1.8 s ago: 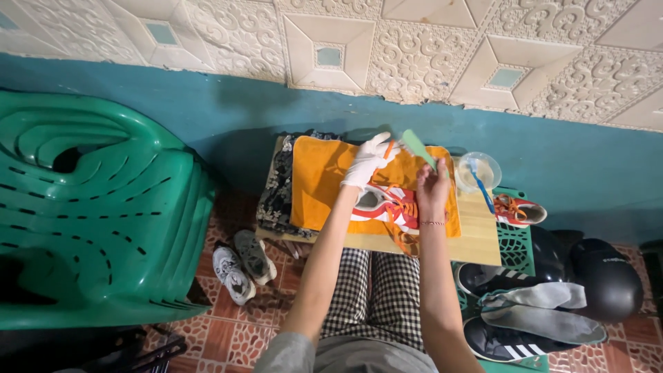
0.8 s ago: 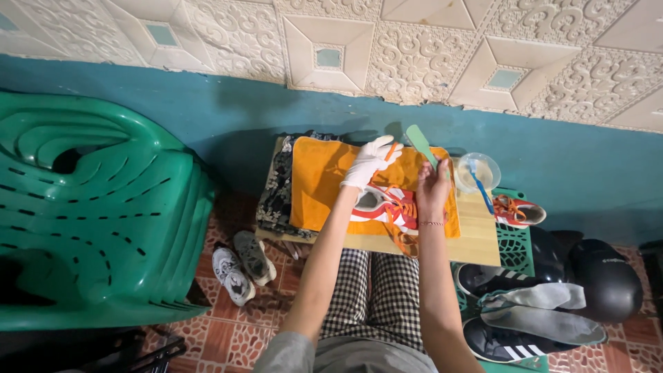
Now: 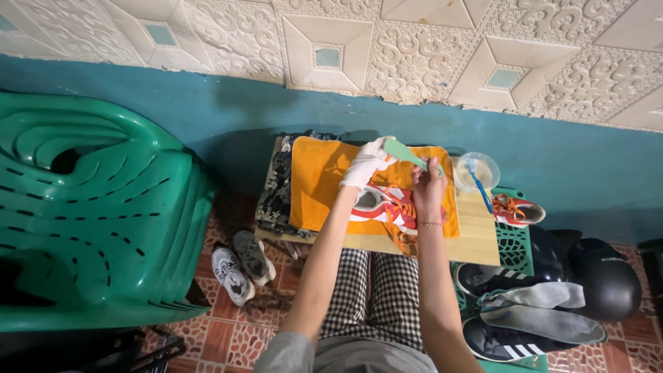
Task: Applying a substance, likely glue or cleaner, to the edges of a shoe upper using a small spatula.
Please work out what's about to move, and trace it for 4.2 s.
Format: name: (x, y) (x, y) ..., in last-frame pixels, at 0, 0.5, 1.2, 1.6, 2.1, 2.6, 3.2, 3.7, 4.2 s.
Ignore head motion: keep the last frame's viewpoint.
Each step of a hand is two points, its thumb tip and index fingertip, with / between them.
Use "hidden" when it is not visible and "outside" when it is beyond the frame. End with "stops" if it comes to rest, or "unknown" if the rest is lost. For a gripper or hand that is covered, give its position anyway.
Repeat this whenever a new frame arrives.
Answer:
green cleaning brush with white bristles: (409, 155) (409, 158) (410, 159) (423, 148) (418, 149) (416, 152) (412, 155) (413, 154) (418, 148)
orange shoelace: (387, 159) (394, 146) (394, 145) (390, 151) (389, 150) (388, 146) (384, 154) (384, 145) (376, 156)
left hand: (389, 169)/(390, 134) (394, 161)/(394, 135) (393, 163)/(392, 134) (389, 163)/(390, 133) (383, 166)/(387, 128) (387, 158)/(384, 130) (385, 144)/(380, 128) (389, 149)/(378, 129) (384, 142)/(380, 132)

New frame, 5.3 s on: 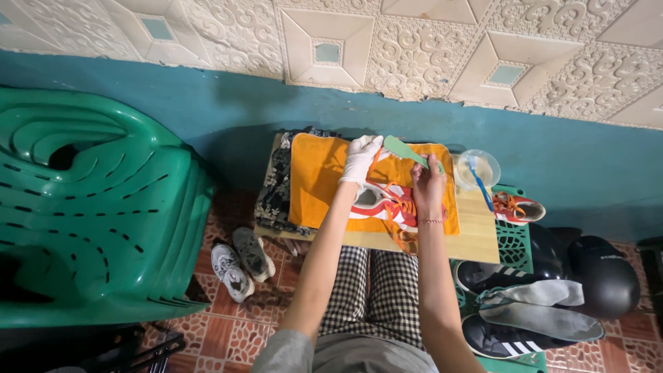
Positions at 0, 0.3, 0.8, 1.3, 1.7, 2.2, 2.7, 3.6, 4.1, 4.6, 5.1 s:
green cleaning brush with white bristles: (409, 153) (411, 151) (419, 146) (431, 142) (430, 144) (423, 153) (412, 157) (407, 159) (407, 158) (405, 166) (410, 154)
orange shoelace: (379, 155) (379, 163) (378, 161) (383, 187) (392, 186) (386, 160) (381, 157) stops
left hand: (383, 135)/(381, 137) (396, 145)/(391, 140) (388, 147)/(389, 135) (387, 144)/(379, 133) (407, 187)/(403, 166) (394, 145)/(383, 132) (389, 136)/(373, 124) stops
right hand: (434, 153)/(424, 154) (437, 154)/(426, 153) (444, 155)/(433, 151) (453, 159)/(443, 150) (451, 159)/(442, 148) (452, 159)/(438, 154) (451, 154)/(431, 152) (429, 153)/(426, 161) stops

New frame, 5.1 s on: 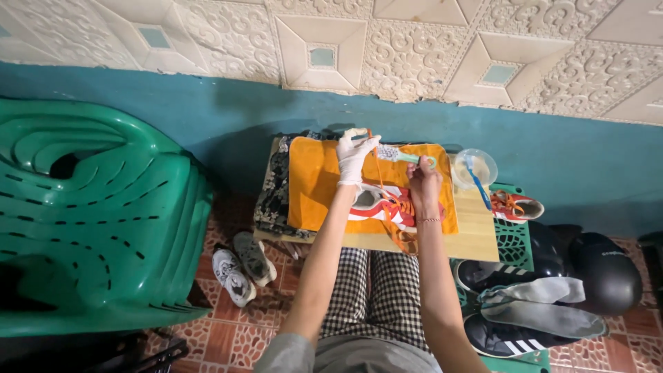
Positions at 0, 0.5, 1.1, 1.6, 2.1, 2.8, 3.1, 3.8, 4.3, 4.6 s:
green cleaning brush with white bristles: (404, 156) (403, 161) (402, 159) (400, 164) (401, 170) (400, 165) (400, 154) (399, 164) (411, 155) (411, 156)
orange shoelace: (376, 161) (374, 159) (374, 159) (375, 159) (376, 161) (375, 161) (374, 160) (374, 161) (381, 147) (385, 145)
left hand: (381, 136)/(366, 129) (381, 135)/(366, 130) (381, 136)/(367, 132) (381, 135)/(367, 132) (382, 137)/(367, 132) (377, 134)/(361, 129) (377, 132)/(362, 128) (378, 135)/(367, 135) (391, 150)/(390, 135) (392, 155)/(392, 133)

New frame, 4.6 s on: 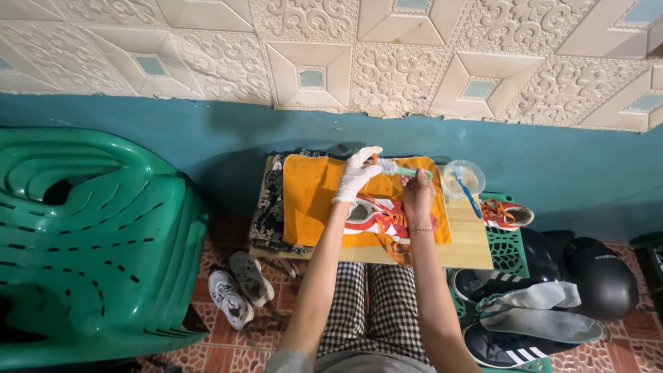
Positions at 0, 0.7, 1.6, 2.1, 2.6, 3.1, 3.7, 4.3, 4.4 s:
orange shoelace: (375, 161) (379, 165) (380, 164) (377, 162) (378, 163) (371, 167) (365, 174) (370, 160) (372, 163)
left hand: (382, 169)/(381, 149) (385, 187)/(387, 155) (387, 184)/(388, 148) (385, 176)/(382, 142) (390, 184)/(383, 147) (381, 160)/(378, 145) (364, 158)/(359, 137) (378, 168)/(376, 143) (382, 175)/(382, 148)

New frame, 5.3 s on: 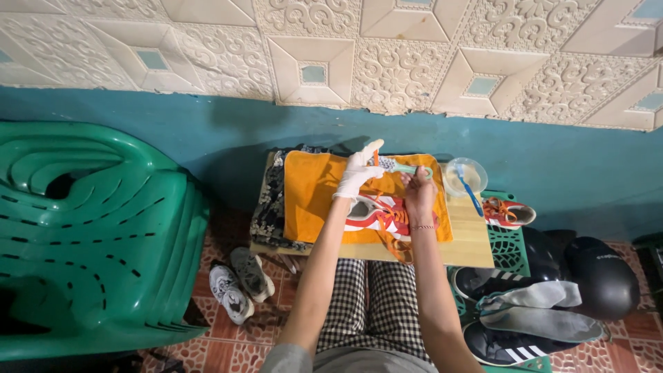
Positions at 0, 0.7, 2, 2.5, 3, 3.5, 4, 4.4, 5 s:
orange shoelace: (376, 160) (377, 157) (372, 165) (375, 161) (365, 184) (371, 185) (374, 160) stops
left hand: (384, 176)/(383, 141) (382, 173)/(377, 138) (386, 182)/(380, 138) (386, 182)/(379, 138) (358, 148)/(355, 139) (369, 151)/(372, 140) (377, 169)/(380, 143) (381, 169)/(382, 141) (380, 172)/(377, 138)

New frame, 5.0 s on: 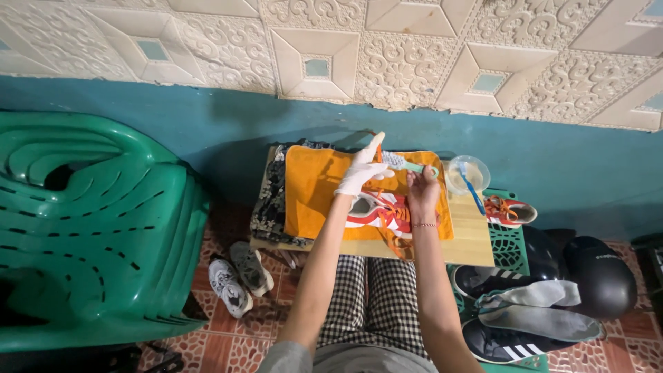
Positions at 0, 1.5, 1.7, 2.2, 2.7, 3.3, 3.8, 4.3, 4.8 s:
green cleaning brush with white bristles: (408, 165) (402, 158) (397, 158) (390, 164) (391, 167) (398, 165) (409, 158) (402, 160) (394, 161)
orange shoelace: (378, 154) (369, 147) (372, 148) (374, 150) (377, 150) (386, 153) (388, 150) (363, 152) (377, 146)
left hand: (384, 166)/(381, 133) (378, 152)/(378, 134) (380, 156)/(378, 130) (384, 166)/(382, 130) (388, 172)/(387, 133) (394, 166)/(384, 146) (384, 163)/(381, 155) (363, 146)/(362, 143) (374, 151)/(374, 149)
right hand: (431, 164)/(423, 163) (404, 172)/(408, 161) (401, 170)/(403, 160) (399, 172)/(399, 167) (399, 175)/(395, 169) (404, 173)/(401, 167) (412, 168)/(411, 163) (408, 168)/(407, 164) (402, 171)/(399, 165)

